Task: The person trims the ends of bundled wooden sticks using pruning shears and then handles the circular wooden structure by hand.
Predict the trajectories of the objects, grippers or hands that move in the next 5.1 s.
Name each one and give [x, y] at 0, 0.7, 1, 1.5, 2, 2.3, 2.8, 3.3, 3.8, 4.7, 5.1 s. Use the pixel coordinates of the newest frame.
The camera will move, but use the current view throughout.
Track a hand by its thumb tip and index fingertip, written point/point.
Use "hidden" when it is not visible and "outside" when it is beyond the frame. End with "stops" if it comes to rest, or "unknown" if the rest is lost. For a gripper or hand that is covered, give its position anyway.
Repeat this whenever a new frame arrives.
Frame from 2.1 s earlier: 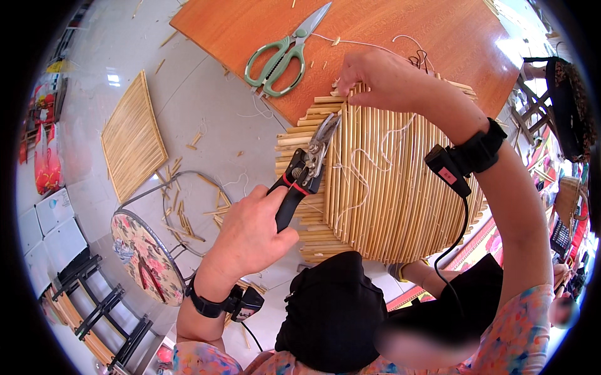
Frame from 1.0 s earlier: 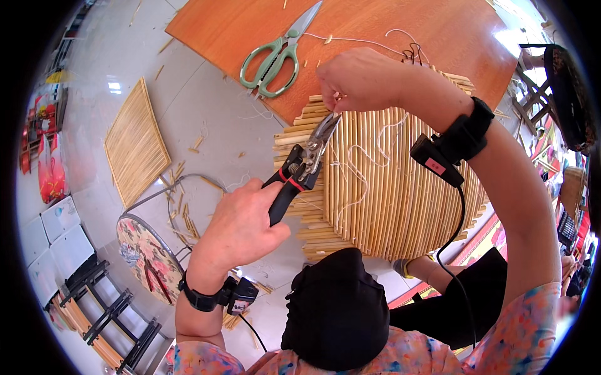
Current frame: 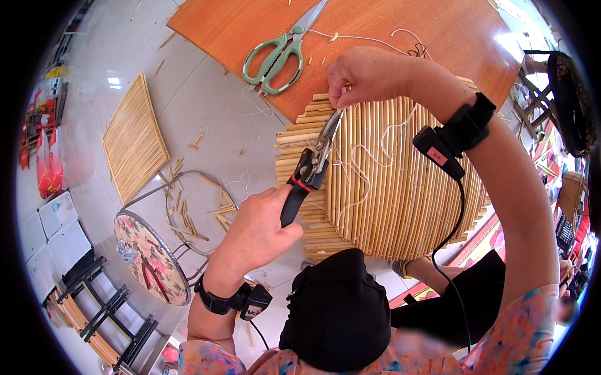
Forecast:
black and red pruning shears: [309, 170] [310, 171] [309, 171] [305, 166] [308, 162] [307, 160] [307, 160] [305, 155] [302, 147] [303, 149] [305, 153]
left hand: [291, 223]/[294, 197] [295, 223]/[292, 204] [292, 222]/[288, 199] [286, 224]/[285, 194] [288, 218]/[288, 188] [286, 216]/[284, 185] [287, 216]/[286, 185] [273, 213]/[278, 173] [260, 197]/[269, 165] [265, 199]/[283, 169] [267, 206]/[274, 174]
right hand: [345, 106]/[343, 101] [344, 106]/[345, 100] [337, 104]/[339, 99] [344, 80]/[344, 74] [353, 98]/[348, 93] [347, 95]/[346, 90] [347, 96]/[349, 93] [344, 95]/[347, 91] [351, 96]/[349, 93] stops

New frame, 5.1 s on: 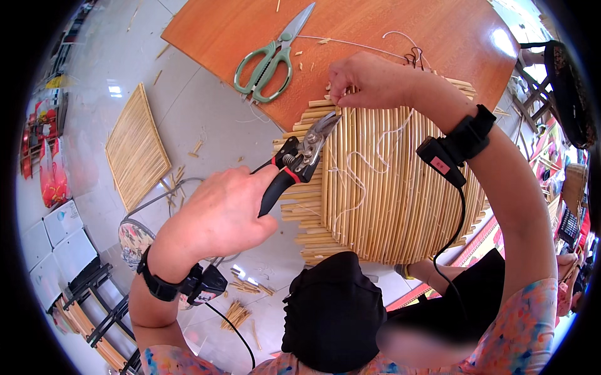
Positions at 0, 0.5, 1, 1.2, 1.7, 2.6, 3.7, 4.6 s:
black and red pruning shears: [298, 159] [295, 154] [300, 155] [299, 157] [296, 155] [304, 152] [308, 159] [312, 151]
left hand: [261, 213]/[268, 181] [251, 207]/[267, 172] [267, 204]/[277, 181] [269, 207]/[273, 188] [266, 214]/[267, 185] [277, 206]/[283, 174] [288, 217]/[290, 183] [289, 203]/[293, 172]
right hand: [343, 102]/[341, 99] [343, 102]/[342, 98] [343, 103]/[340, 98] [346, 102]/[341, 91] [350, 89]/[349, 83] [351, 90]/[350, 87] [350, 59]/[353, 57] [361, 89]/[361, 85]

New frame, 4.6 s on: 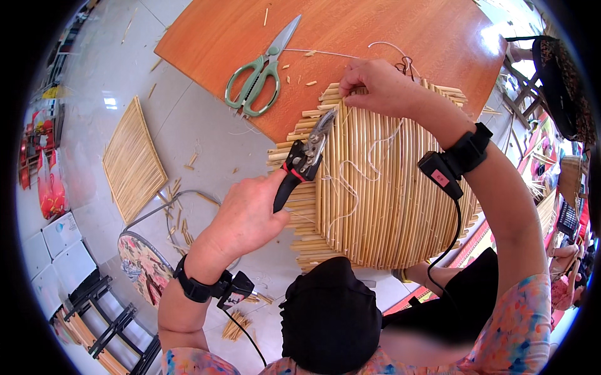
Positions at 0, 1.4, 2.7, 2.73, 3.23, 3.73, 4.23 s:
left hand: [282, 213]/[285, 183] [280, 213]/[282, 177] [297, 215]/[304, 174] [297, 215]/[304, 174] [296, 216]/[300, 178] [287, 211]/[287, 178] [281, 210]/[285, 175]

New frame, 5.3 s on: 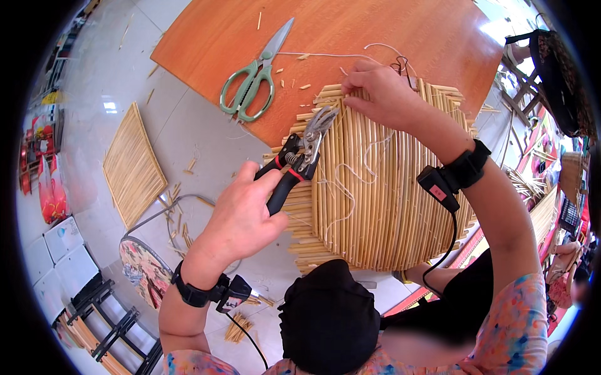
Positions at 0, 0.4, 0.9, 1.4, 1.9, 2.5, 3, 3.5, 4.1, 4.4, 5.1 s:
black and red pruning shears: [298, 157] [304, 157] [302, 158] [298, 151] [299, 153] [310, 152] [300, 153] [280, 154] [294, 155] [296, 154] [303, 157]
left hand: [276, 216]/[279, 187] [281, 214]/[285, 184] [286, 214]/[290, 182] [275, 209]/[280, 181] [278, 209]/[279, 184] [290, 206]/[290, 180] [283, 207]/[283, 187] [268, 214]/[264, 192] [267, 210]/[273, 181] [267, 206]/[276, 178] [280, 211]/[287, 185]

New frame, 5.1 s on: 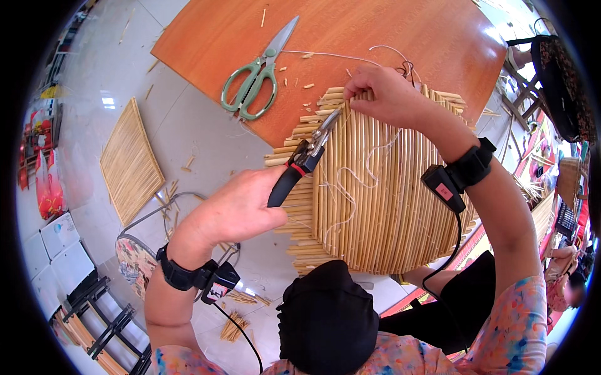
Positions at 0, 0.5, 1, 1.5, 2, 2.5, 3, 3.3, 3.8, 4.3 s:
black and red pruning shears: [303, 158] [309, 160] [301, 165] [271, 168] [285, 175] [288, 164] [286, 162] [284, 163] [227, 169] [265, 199]
left hand: [279, 212]/[287, 186] [289, 214]/[284, 196] [288, 221]/[289, 199] [262, 232]/[263, 203] [261, 233]/[263, 206] [250, 215]/[254, 196] [246, 211]/[255, 191] [245, 210]/[252, 192] [241, 237]/[241, 200] [260, 254]/[252, 231]
right hand: [356, 104]/[353, 97] [355, 104]/[353, 97] [349, 106]/[351, 98] [338, 105]/[355, 99] [341, 103]/[353, 99] [343, 104]/[355, 99] [346, 105]/[358, 101] [348, 105]/[359, 97] [360, 130]/[352, 104] [350, 210]/[334, 161]

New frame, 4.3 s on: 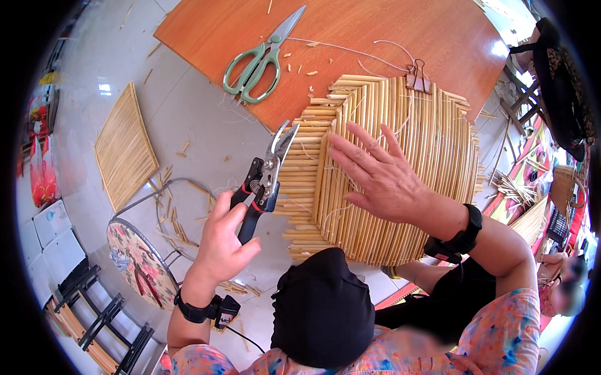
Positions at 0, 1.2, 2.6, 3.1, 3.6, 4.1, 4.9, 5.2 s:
black and red pruning shears: [262, 184] [223, 193] [162, 234] [173, 234] [186, 232] [202, 209] [298, 112] [313, 96]
circular panel of wooden sticks: [377, 172] [393, 175] [373, 155] [379, 153] [385, 155] [411, 149] [418, 155] [418, 157]
left hand: [255, 241]/[247, 216] [236, 244]/[227, 227] [185, 256]/[179, 241] [198, 265]/[189, 241] [208, 266]/[199, 241] [217, 253]/[207, 232] [290, 162]/[280, 142] [306, 138]/[298, 112]
right hand: [348, 199]/[334, 149] [354, 193]/[353, 154] [440, 203]/[428, 192] [435, 213]/[419, 206] [397, 216]/[389, 209] [435, 203]/[430, 191] [447, 207]/[442, 198] [448, 214]/[442, 204]

